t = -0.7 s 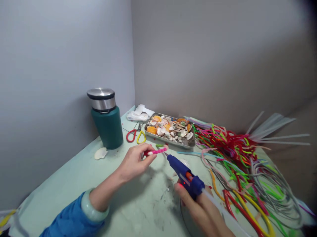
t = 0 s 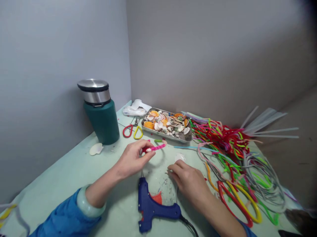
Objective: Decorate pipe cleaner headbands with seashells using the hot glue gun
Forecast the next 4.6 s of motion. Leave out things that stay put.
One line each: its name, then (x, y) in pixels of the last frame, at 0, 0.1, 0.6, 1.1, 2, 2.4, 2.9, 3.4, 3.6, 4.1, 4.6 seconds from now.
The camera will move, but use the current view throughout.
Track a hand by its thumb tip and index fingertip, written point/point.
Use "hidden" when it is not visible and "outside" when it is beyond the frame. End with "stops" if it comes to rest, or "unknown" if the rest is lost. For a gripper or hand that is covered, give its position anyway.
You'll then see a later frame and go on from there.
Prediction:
blue hot glue gun: (150, 207) (150, 207) (150, 207) (150, 207) (150, 207) (149, 205) (152, 194) (202, 164) (190, 164) (186, 164) (185, 164)
pink pipe cleaner headband: (154, 149) (155, 150) (157, 152) (157, 153) (155, 149) (154, 143) (149, 144) (149, 141) (148, 143) stops
small white seashell: hidden hidden (165, 154) (161, 152) (158, 148) (153, 144) (152, 143) (148, 141) (149, 143) (150, 145) (150, 145)
left hand: (154, 151)/(154, 151) (155, 152)/(155, 152) (157, 154)/(157, 153) (158, 155)/(158, 155) (156, 152)/(156, 151) (150, 140)/(151, 146) (134, 129)/(150, 138) (150, 146)/(148, 143) (150, 149)/(147, 146) (152, 151)/(149, 148) (152, 151)/(150, 148)
right hand: (174, 171)/(171, 173) (172, 172)/(171, 176) (170, 155)/(166, 156) (166, 155)/(163, 156) (166, 155)/(168, 156) (166, 226)/(166, 205) (169, 208)/(160, 189) (189, 168)/(181, 164) (182, 169)/(173, 169) (176, 175)/(172, 178) (176, 173)/(173, 178)

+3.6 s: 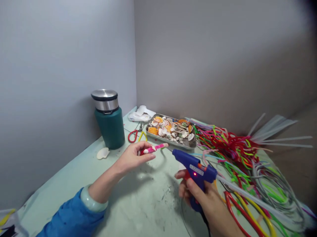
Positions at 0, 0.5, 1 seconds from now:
right hand: (187, 176)/(178, 176) (181, 182)/(177, 185) (181, 180)/(178, 185)

